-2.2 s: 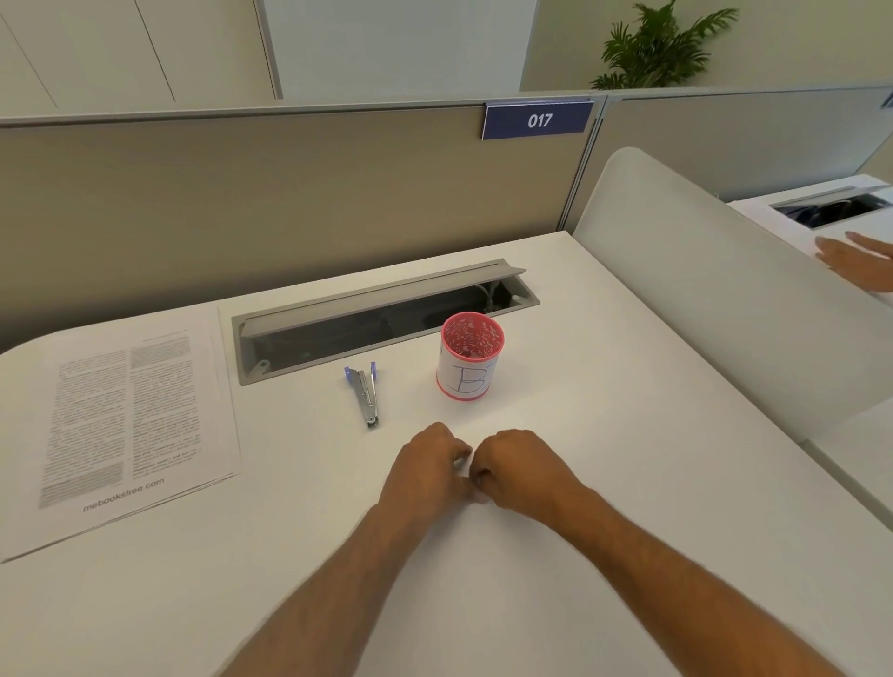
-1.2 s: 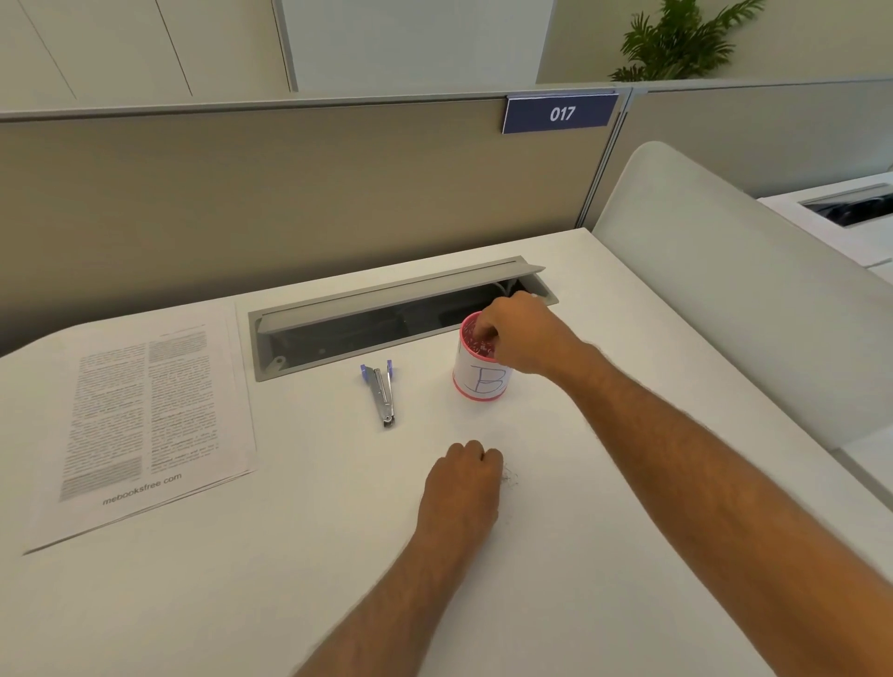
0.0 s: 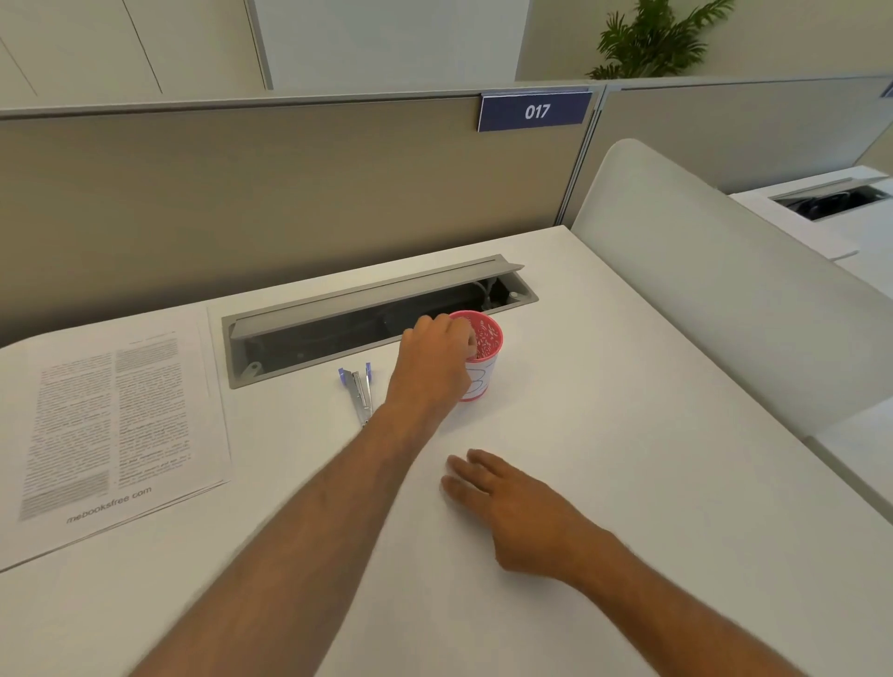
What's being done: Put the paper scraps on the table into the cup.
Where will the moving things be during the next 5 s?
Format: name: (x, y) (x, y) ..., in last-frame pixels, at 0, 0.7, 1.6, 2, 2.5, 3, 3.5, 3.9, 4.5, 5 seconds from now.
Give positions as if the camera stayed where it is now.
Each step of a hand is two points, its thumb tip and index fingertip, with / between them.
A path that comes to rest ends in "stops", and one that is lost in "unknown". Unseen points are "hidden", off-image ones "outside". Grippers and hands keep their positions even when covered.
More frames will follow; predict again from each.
small pinch of scraps: hidden (484, 486) (483, 477) (479, 323) (461, 322) hidden hidden hidden hidden hidden
small pinch of scraps: hidden hidden hidden (483, 481) (482, 482) (477, 431) hidden hidden hidden hidden
left hand: (470, 359)/(466, 329) (467, 383)/(465, 369) (488, 487)/(480, 461) (487, 479)/(485, 472) (473, 481)/(469, 490) (464, 427)/(468, 435) (473, 349)/(471, 328) (481, 355)/(480, 326) (450, 414)/(453, 407) (465, 493)/(462, 459)
right hand: (493, 514)/(442, 461) (476, 506)/(484, 464) (498, 468)/(491, 475) (482, 319)/(483, 327) (465, 320)/(463, 313) (519, 446)/(508, 430) (463, 532)/(492, 483) (468, 490)/(479, 464) (464, 476)/(464, 477) (471, 466)/(472, 477)

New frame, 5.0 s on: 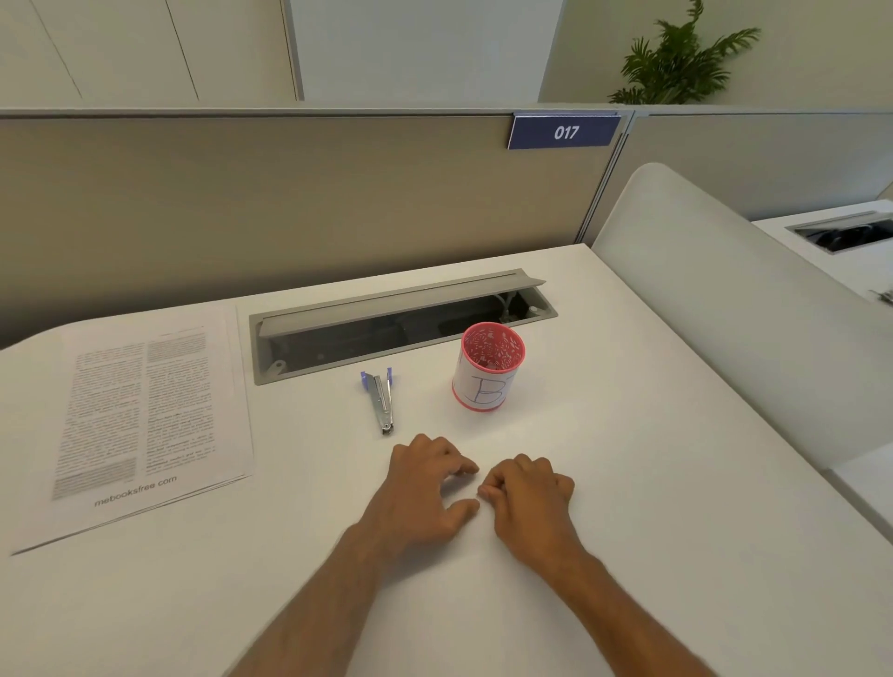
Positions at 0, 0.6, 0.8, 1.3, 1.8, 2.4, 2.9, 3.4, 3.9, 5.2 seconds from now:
small pinch of scraps: hidden (493, 491) (493, 494) (492, 497) (483, 426) hidden hidden hidden hidden hidden
small pinch of scraps: hidden hidden hidden (500, 496) (500, 496) (485, 501) (485, 504) (524, 358) hidden hidden
tiny thin scrap: hidden hidden hidden hidden hidden hidden hidden (508, 473) (508, 473) (508, 383)
left hand: (481, 503)/(479, 468) (498, 494)/(491, 477) (498, 489)/(493, 482) (484, 490)/(484, 487) (470, 425)/(476, 429) (494, 359)/(487, 331) (497, 336)/(488, 333) (481, 462)/(471, 445) (458, 470)/(461, 472) (466, 462)/(458, 462)
right hand: (488, 476)/(488, 487) (509, 488)/(508, 484) (513, 489)/(512, 486) (502, 509)/(506, 484) (483, 502)/(487, 482) (485, 492)/(482, 497) (499, 494)/(488, 496) (528, 358)/(524, 367) (519, 358)/(517, 347) (513, 382)/(517, 389)

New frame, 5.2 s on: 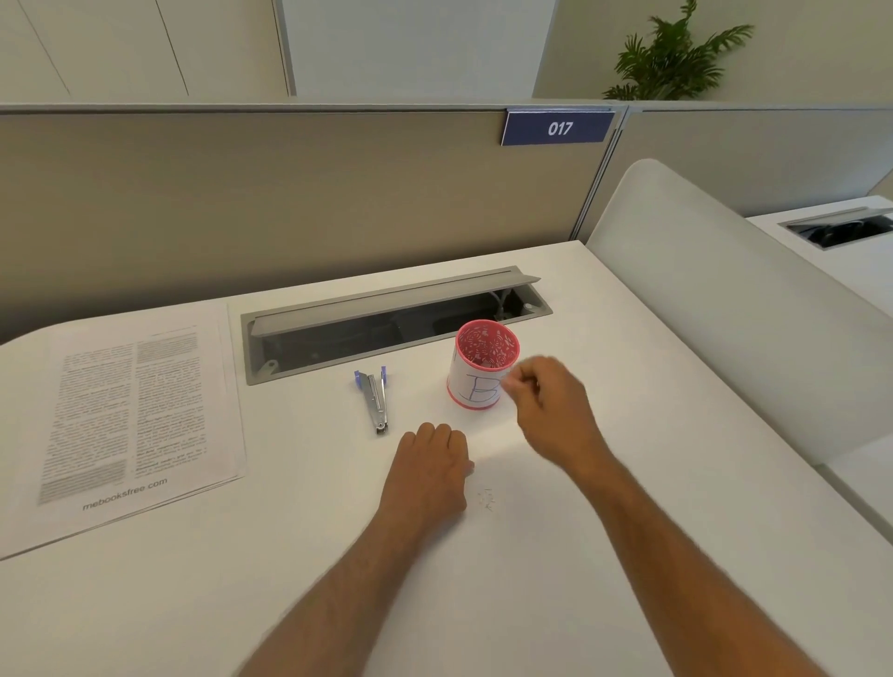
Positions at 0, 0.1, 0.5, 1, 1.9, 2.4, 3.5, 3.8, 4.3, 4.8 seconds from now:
tiny thin scrap: (502, 381) (495, 344) (484, 351) hidden hidden hidden hidden hidden hidden hidden
small pinch of scraps: (486, 497) (486, 497) (486, 497) (486, 497) hidden hidden (478, 505) (477, 504) (496, 391) (486, 331)
left hand: (461, 461)/(453, 461) (460, 465)/(453, 466) (444, 458)/(454, 460) (459, 482)/(460, 468) (475, 508)/(463, 480) (443, 509)/(451, 470) (441, 510)/(451, 471) (444, 509)/(452, 468) (447, 505)/(447, 458) (447, 506)/(447, 456)
right hand: (508, 379)/(512, 386) (499, 344)/(503, 347) (493, 346)/(489, 341) (511, 378)/(509, 360) (500, 538)/(493, 488) (504, 554)/(492, 500) (483, 501)/(480, 502) (486, 494)/(488, 507) (503, 392)/(499, 398) (490, 332)/(486, 333)

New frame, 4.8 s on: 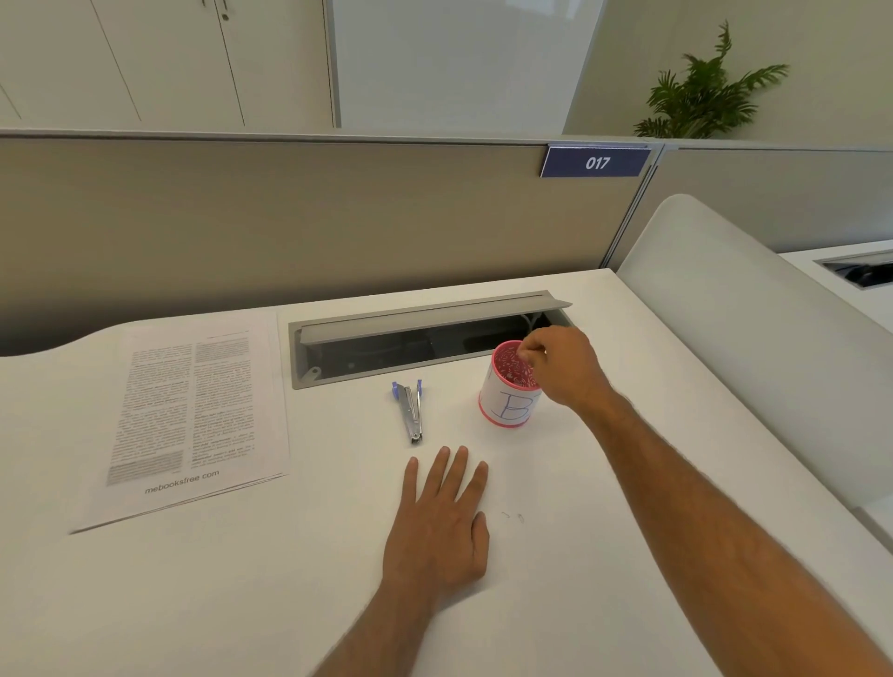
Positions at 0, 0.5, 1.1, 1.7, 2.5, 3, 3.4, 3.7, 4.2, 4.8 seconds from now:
tiny thin scrap: (520, 516) (520, 516) (520, 516) (518, 519) (540, 366) (527, 357) hidden hidden hidden hidden
right hand: (525, 352)/(521, 353) (546, 412)/(537, 395) (515, 514)/(515, 509) (524, 504)/(520, 504) (544, 364)/(541, 373) (532, 361)/(529, 354) (538, 370)/(538, 345) (517, 466)/(517, 455) (502, 513)/(499, 511) (503, 506)/(507, 505)

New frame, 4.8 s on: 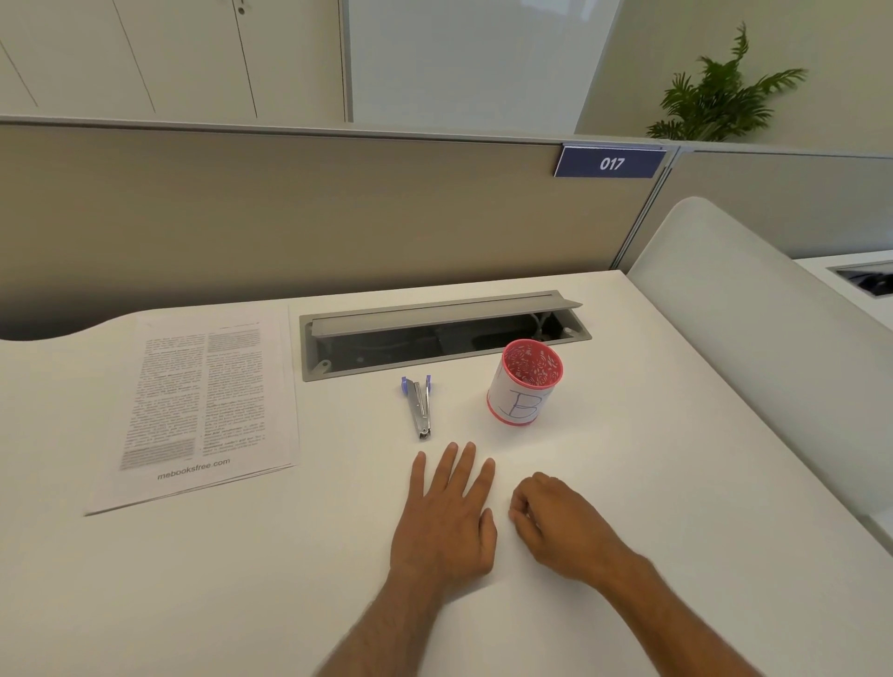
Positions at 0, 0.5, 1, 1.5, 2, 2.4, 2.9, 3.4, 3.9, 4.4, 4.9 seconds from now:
tiny thin scrap: (512, 513) (512, 513) (512, 513) (512, 513) (512, 513) (512, 513) (512, 513) (512, 513) (510, 519) (513, 513) (528, 364)
right hand: (510, 503)/(513, 502) (511, 501)/(520, 510) (520, 513)/(505, 507) (519, 515)/(509, 512) (519, 512)/(511, 513) (522, 512)/(525, 517) (524, 515)/(520, 511) (513, 516)/(503, 508) (514, 515)/(507, 511) (515, 508)/(514, 505) (534, 363)/(532, 363)

